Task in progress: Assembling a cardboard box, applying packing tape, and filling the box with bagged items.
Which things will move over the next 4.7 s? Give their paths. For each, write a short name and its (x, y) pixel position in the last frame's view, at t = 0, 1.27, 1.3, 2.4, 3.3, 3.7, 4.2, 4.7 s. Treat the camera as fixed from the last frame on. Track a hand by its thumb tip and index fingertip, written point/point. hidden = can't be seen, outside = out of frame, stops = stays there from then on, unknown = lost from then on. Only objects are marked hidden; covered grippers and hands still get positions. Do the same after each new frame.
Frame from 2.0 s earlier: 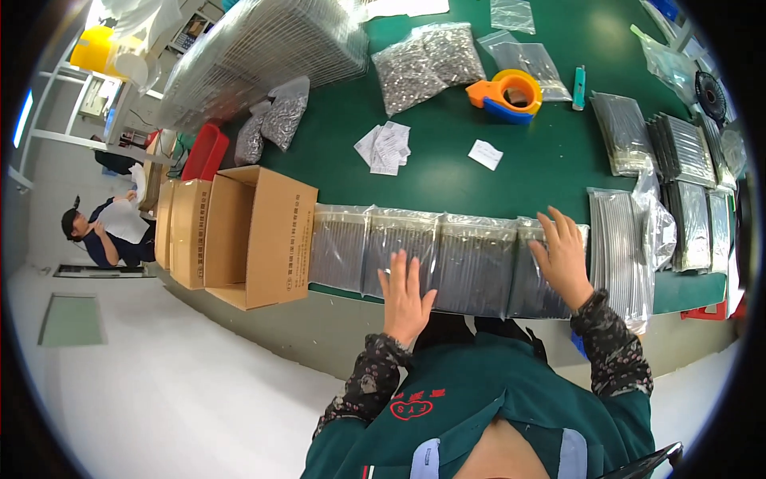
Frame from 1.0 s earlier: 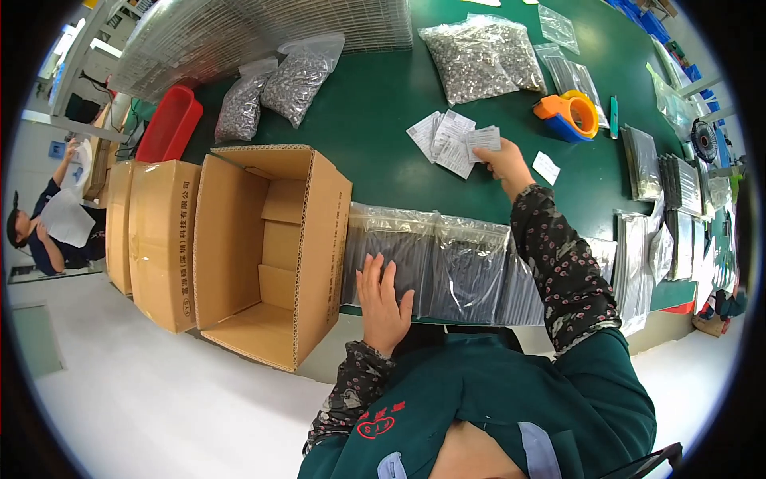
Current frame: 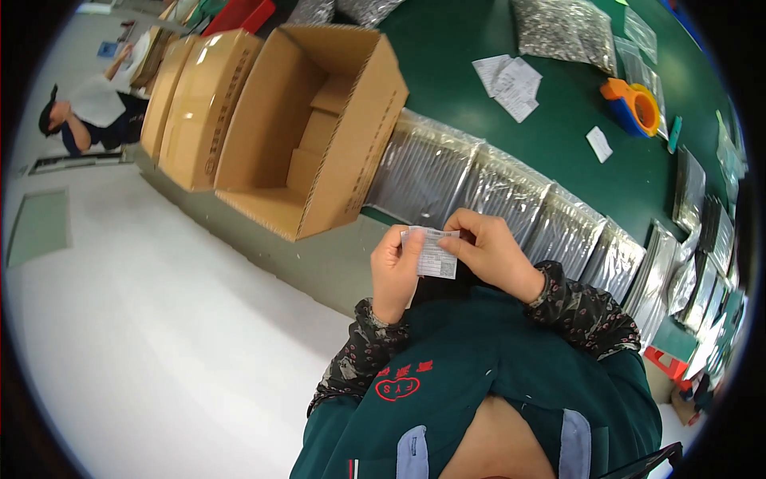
white printed paper label: (433, 253) (418, 176) stops
white printed paper label: (426, 253) (385, 235) (386, 235) (495, 213) stops
white printed paper label: hidden hidden hidden (517, 100) (517, 100) (519, 100) (531, 197) (549, 257)
left hand: (410, 231)/(417, 237) (367, 234)/(377, 237) (367, 235)/(377, 238) (477, 253)/(488, 224) (439, 226)/(440, 200) (439, 219)/(442, 195) (527, 210)/(516, 166) (516, 240)/(513, 240)
right hand: (444, 242)/(452, 236) (434, 168)/(444, 170) (435, 166)/(445, 167) (500, 212)/(510, 209) (517, 102)/(543, 101) (511, 107)/(533, 102) (543, 191)/(535, 192) (553, 267)/(556, 272)

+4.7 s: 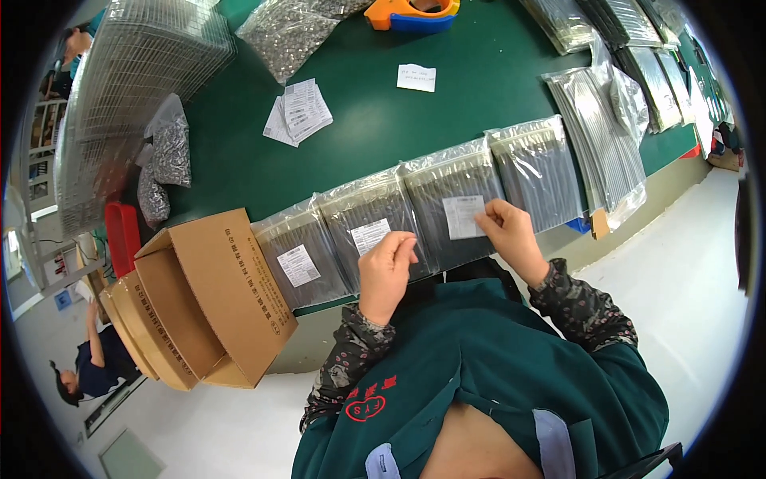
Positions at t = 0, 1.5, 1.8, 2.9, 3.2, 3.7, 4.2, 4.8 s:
orange and blue tape dispenser: (414, 12) (414, 12) (414, 12) (414, 12) (414, 12) (414, 12) outside (593, 182)
white printed paper label: (306, 108) (312, 100) (353, 129) (522, 180) (529, 182) (542, 185) stops
left hand: (410, 243)/(410, 243) (353, 349)/(337, 337) (351, 310)/(340, 293) (527, 233)/(512, 193) unknown
right hand: (474, 222)/(483, 221) (317, 91)/(328, 76) (374, 130)/(381, 135) (537, 237)/(533, 198) unknown

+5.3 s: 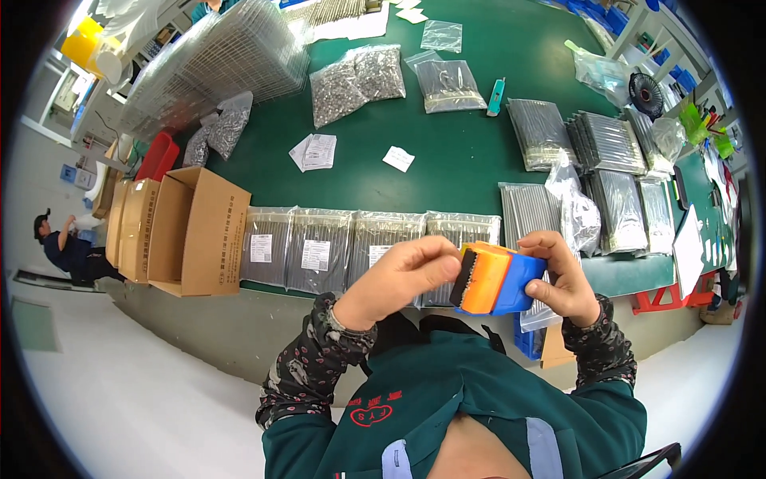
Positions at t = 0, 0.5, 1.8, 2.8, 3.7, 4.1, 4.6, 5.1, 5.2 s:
orange and blue tape dispenser: (496, 279) (500, 278) (474, 152) stops
left hand: (453, 258)/(461, 264) (453, 255)/(453, 263) (403, 241)/(395, 239) (435, 274)/(426, 279) (436, 273)/(427, 277) (434, 274)/(426, 272) (450, 316)/(435, 270) (433, 305)/(423, 262) (422, 296)/(411, 256)
right hand: (525, 292)/(521, 241) (515, 315)/(519, 244) (449, 187)/(445, 153) (481, 272)/(487, 259) (476, 272)/(481, 260) (486, 272)/(494, 259) (482, 300)/(505, 260) (463, 196)/(470, 158) (467, 183)/(467, 148)

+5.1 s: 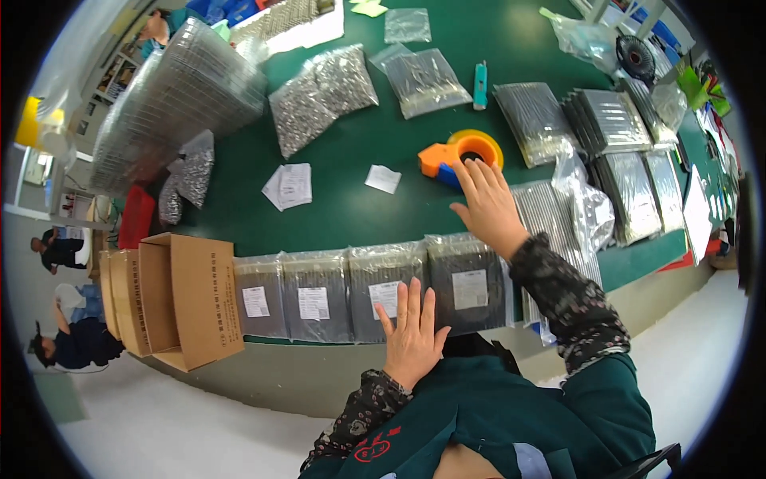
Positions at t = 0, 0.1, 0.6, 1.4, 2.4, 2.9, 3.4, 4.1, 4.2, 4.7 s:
orange and blue tape dispenser: (461, 158) (464, 157) (454, 270) (474, 307) (453, 163) stops
strip of clear tape: hidden hidden hidden hidden (368, 316) (391, 307) (390, 298) stops
left hand: (445, 331)/(427, 291) (432, 327)/(413, 289) (397, 279)/(400, 255) (323, 278)/(327, 286) (353, 326)/(347, 327) (368, 315)/(364, 317) (369, 303)/(363, 306) (375, 302)/(370, 305) (375, 302)/(370, 305) (366, 303)/(357, 299)
right hand: (459, 207)/(460, 164) (460, 189)/(455, 151) (497, 297)/(469, 247) (515, 334)/(471, 308) (403, 275)/(380, 230) (414, 306)/(417, 300) (411, 300)/(416, 284) (415, 301)/(418, 287) (414, 300)/(418, 287) (429, 297)/(432, 288)

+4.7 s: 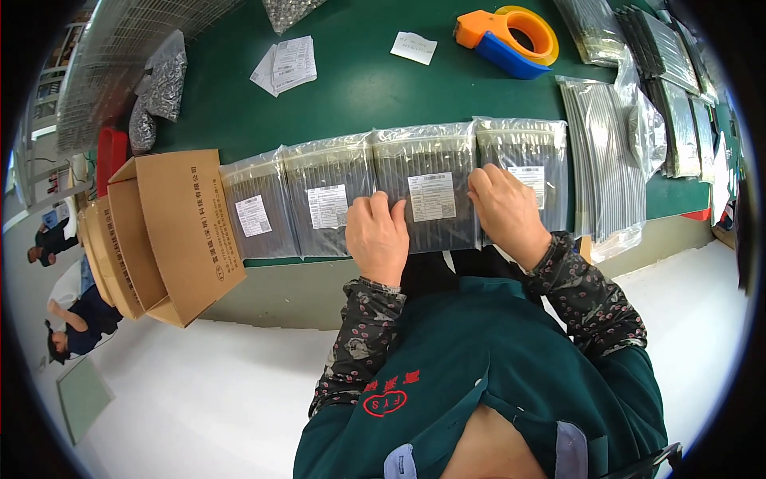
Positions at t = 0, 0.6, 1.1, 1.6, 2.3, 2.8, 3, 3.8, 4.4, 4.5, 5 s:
orange and blue tape dispenser: (507, 41) (507, 41) (494, 96) (519, 217) (499, 140) (516, 36) stops
left hand: (395, 203)/(385, 199) (409, 224)/(401, 216) (365, 190)/(342, 164) (422, 171)/(418, 173) (384, 189)/(383, 181) (357, 258)/(349, 263) (304, 274)/(295, 274) (315, 212)/(309, 213) (325, 204)/(317, 206) (328, 204)/(320, 208) (319, 203)/(302, 199)
right hand: (475, 196)/(480, 186) (498, 77)/(501, 40) (541, 133)/(517, 64) (559, 269)/(542, 227) (539, 200)/(501, 149) (503, 78)/(489, 31) (416, 200)/(339, 99) (362, 212)/(371, 197) (363, 203)/(372, 189) (365, 203)/(373, 189) (376, 196)/(384, 185)

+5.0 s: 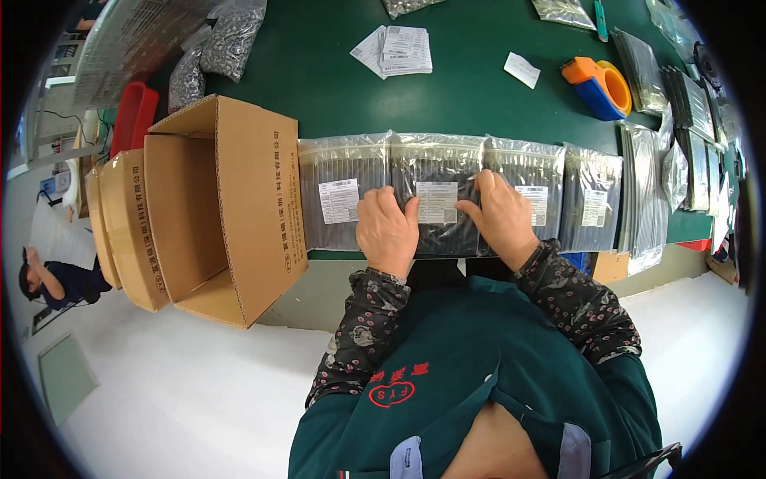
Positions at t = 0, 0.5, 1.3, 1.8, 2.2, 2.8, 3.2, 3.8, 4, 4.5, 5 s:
orange and blue tape dispenser: (598, 87) (598, 87) (599, 189) (611, 196) (568, 140) (598, 87) stops
strip of clear tape: hidden hidden hidden (527, 145) (514, 175) (485, 232) (374, 222) (348, 203) (349, 200) (356, 199) (357, 200)
left hand: (409, 200)/(393, 193) (432, 237)/(399, 195) (569, 164)/(565, 157) (452, 123)/(449, 130) (573, 202)/(595, 198) (459, 220)/(457, 221) (339, 227)/(336, 228) (325, 208)/(321, 209) (328, 205)/(323, 207) (336, 201)/(329, 203) (338, 202)/(331, 205)
right hand: (469, 201)/(480, 191) (547, 112)/(563, 87) (621, 226)/(630, 162) (622, 240)/(631, 190) (584, 182)/(584, 122) (541, 178)/(523, 114) (404, 220)/(411, 219) (371, 205)/(377, 187) (371, 203)/(378, 187) stops

